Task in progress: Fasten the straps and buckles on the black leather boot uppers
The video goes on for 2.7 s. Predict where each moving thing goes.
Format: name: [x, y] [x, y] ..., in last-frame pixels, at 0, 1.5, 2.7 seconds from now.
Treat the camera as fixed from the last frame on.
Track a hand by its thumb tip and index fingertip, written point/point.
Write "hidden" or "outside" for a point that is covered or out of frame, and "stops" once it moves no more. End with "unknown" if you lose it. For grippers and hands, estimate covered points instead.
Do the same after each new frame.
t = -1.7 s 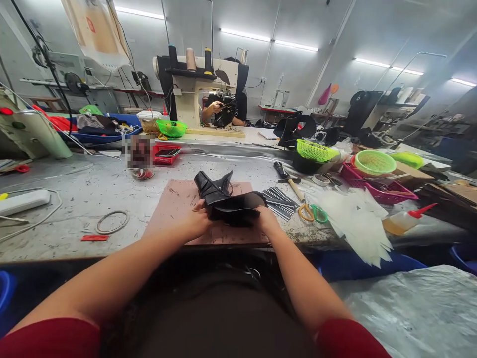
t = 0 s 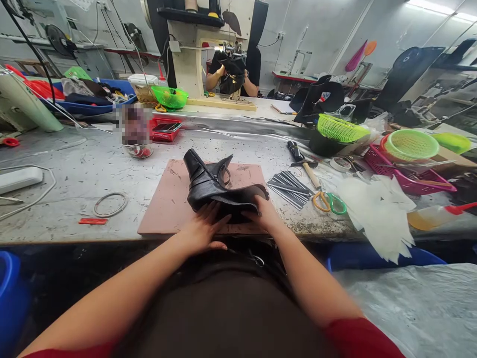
black leather boot upper: [215, 187] [219, 180] [219, 175]
left hand: [225, 249]/[228, 216] [253, 247]/[247, 214] unknown
right hand: [244, 213]/[250, 205] [259, 201]/[262, 199] [236, 189]/[229, 191]

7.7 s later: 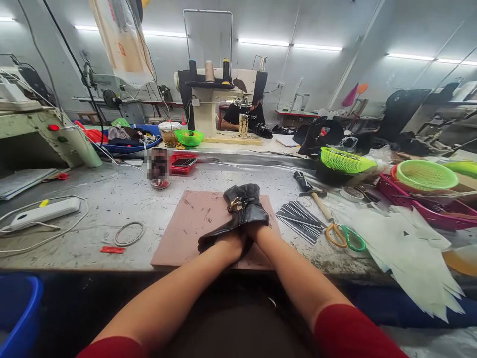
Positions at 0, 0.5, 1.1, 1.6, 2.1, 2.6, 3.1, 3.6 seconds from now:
left hand: [244, 237]/[248, 230] [222, 257]/[228, 256] [231, 275]/[239, 256] [235, 278]/[239, 259] [225, 251]/[223, 250] [213, 251]/[222, 235] [216, 281]/[222, 250] [240, 263]/[243, 237]

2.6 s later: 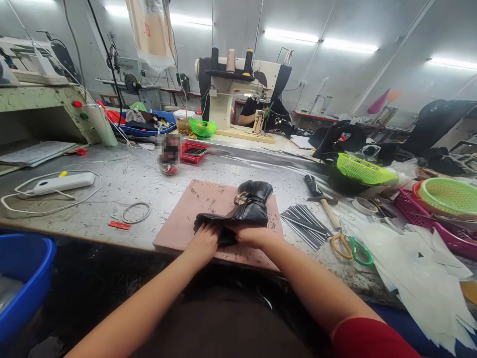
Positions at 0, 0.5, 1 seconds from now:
left hand: [212, 240]/[222, 227] [212, 270]/[221, 241] [237, 257]/[243, 231]
right hand: [235, 235]/[219, 229] [251, 249]/[235, 237] [260, 240]/[249, 226]

